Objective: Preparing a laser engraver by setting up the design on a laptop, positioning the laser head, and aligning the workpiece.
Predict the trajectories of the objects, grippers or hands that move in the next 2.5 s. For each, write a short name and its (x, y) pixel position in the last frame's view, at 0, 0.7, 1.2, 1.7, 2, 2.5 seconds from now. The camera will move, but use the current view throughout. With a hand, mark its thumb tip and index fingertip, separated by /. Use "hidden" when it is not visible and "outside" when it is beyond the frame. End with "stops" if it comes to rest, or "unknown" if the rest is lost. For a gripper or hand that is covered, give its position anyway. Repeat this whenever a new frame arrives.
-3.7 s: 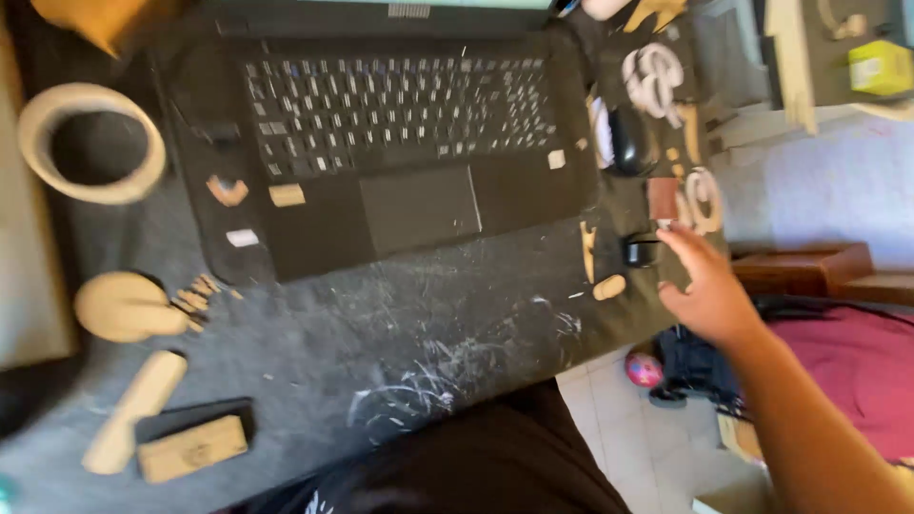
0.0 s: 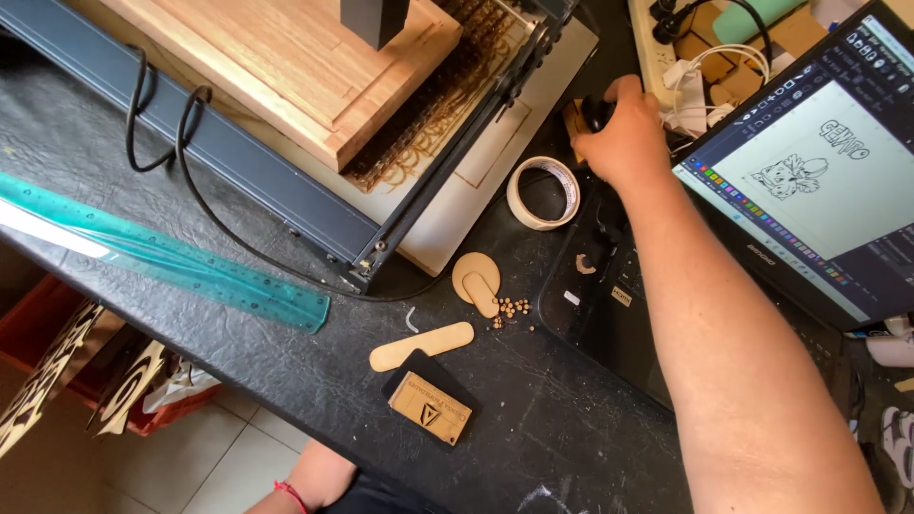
black earbud case: (594, 113) (603, 97) (613, 88) (621, 96) stops
roll of masking tape: (543, 193) (543, 193) (543, 193) (543, 193) (543, 193) (524, 233)
right hand: (578, 139)/(607, 103) (599, 131)/(609, 83) (610, 101)/(621, 82) (543, 245)/(544, 223) (529, 265)/(530, 229) (519, 277)/(517, 258)

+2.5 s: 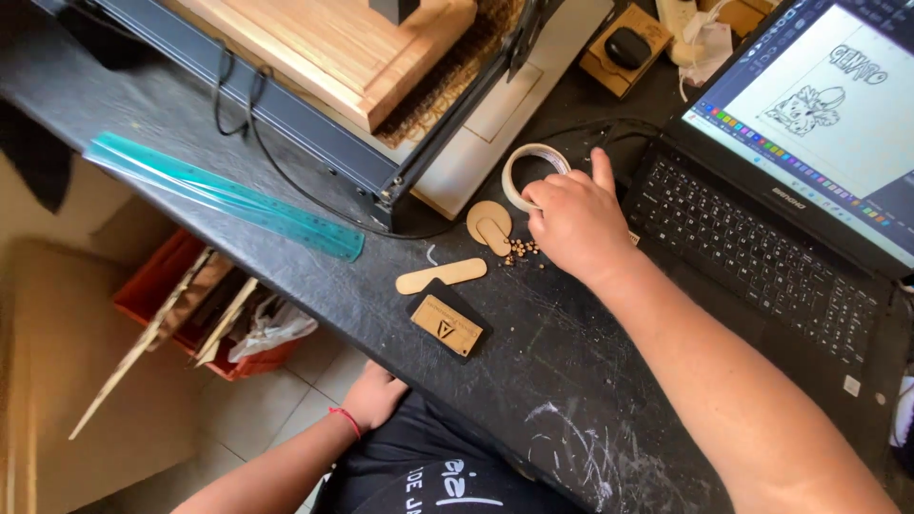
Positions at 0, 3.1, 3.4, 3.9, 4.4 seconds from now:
small oval wooden piece: hidden outside outside outside (532, 340)
left hand: (414, 372)/(418, 361) (529, 392)/(526, 396) (575, 480)/(589, 463) outside outside
right hand: (530, 215)/(529, 200) outside outside outside (527, 345)/(519, 305)

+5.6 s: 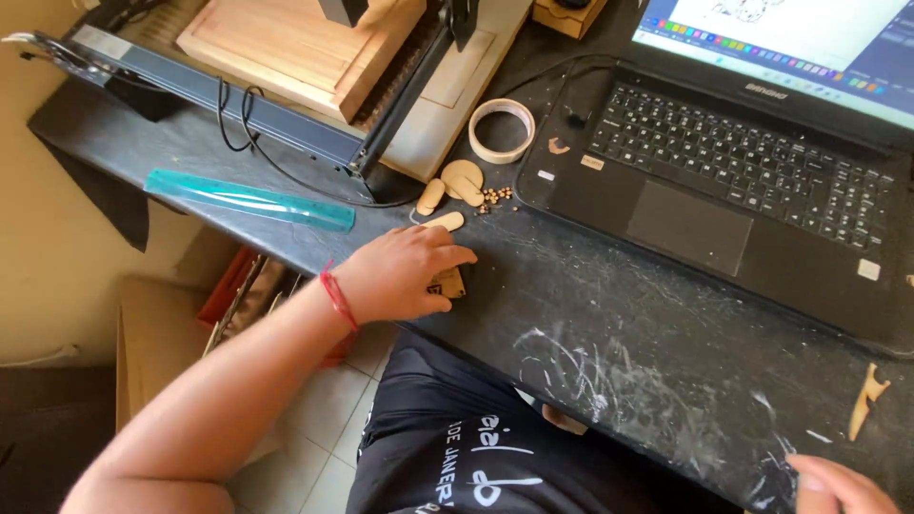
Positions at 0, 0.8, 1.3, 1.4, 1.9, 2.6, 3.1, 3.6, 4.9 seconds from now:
engraved wooden card with black backing: (448, 283) (512, 106) (548, 5) (546, 18) (527, 56) (537, 53) stops
forked wooden scrap: (865, 400) (865, 400) (865, 400) (865, 400) (865, 400) (865, 400) outside outside outside
black computer mouse: outside outside outside outside outside outside outside outside (898, 441)
left hand: (445, 306)/(473, 260) (489, 164)/(505, 112) (542, 25)/(550, 1) (537, 29)/(545, 17) (539, 46)/(511, 47) (592, 160)/(594, 119) (772, 346)/(802, 339) (740, 323)/(747, 326) (729, 326)/(738, 335)
right hand: (811, 477)/(791, 458) (755, 473)/(748, 440) unknown

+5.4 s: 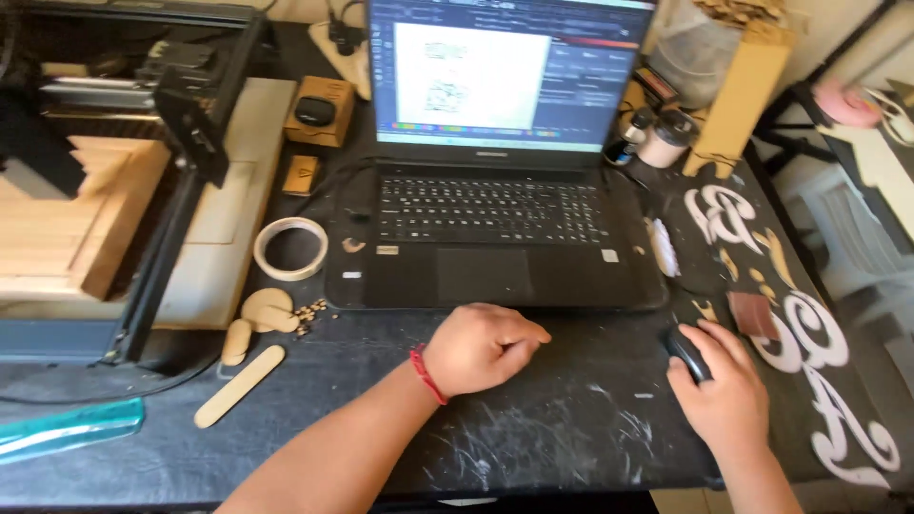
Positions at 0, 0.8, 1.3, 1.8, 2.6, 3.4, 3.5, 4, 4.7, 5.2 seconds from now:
left hand: (532, 339)/(548, 341) (535, 347)/(550, 348) (534, 347)/(551, 350) (536, 351)/(553, 352) (537, 351)/(554, 352) (536, 350)/(553, 353) (537, 352)/(553, 353) (537, 351)/(553, 354) (536, 360)/(554, 360) (542, 359)/(555, 359)
right hand: (678, 363)/(680, 332) (674, 362)/(688, 330) (674, 359)/(690, 326) (677, 356)/(681, 330) (677, 357)/(679, 331) (675, 358)/(683, 330) (677, 358)/(684, 331) (679, 358)/(683, 330) (645, 297)/(648, 266) (598, 233)/(570, 208)

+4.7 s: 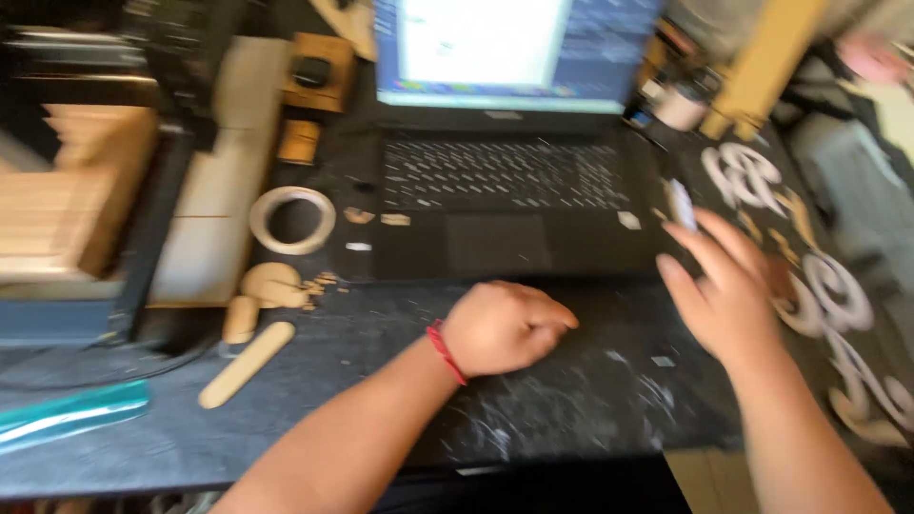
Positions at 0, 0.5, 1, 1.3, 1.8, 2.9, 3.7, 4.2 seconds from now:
black computer mouse: hidden hidden (686, 319) (692, 311) (705, 316) stops
right hand: (667, 259)/(670, 228) (614, 195)/(584, 169) (635, 201)/(629, 153) (680, 317)/(691, 278) (699, 321)/(705, 292) stops

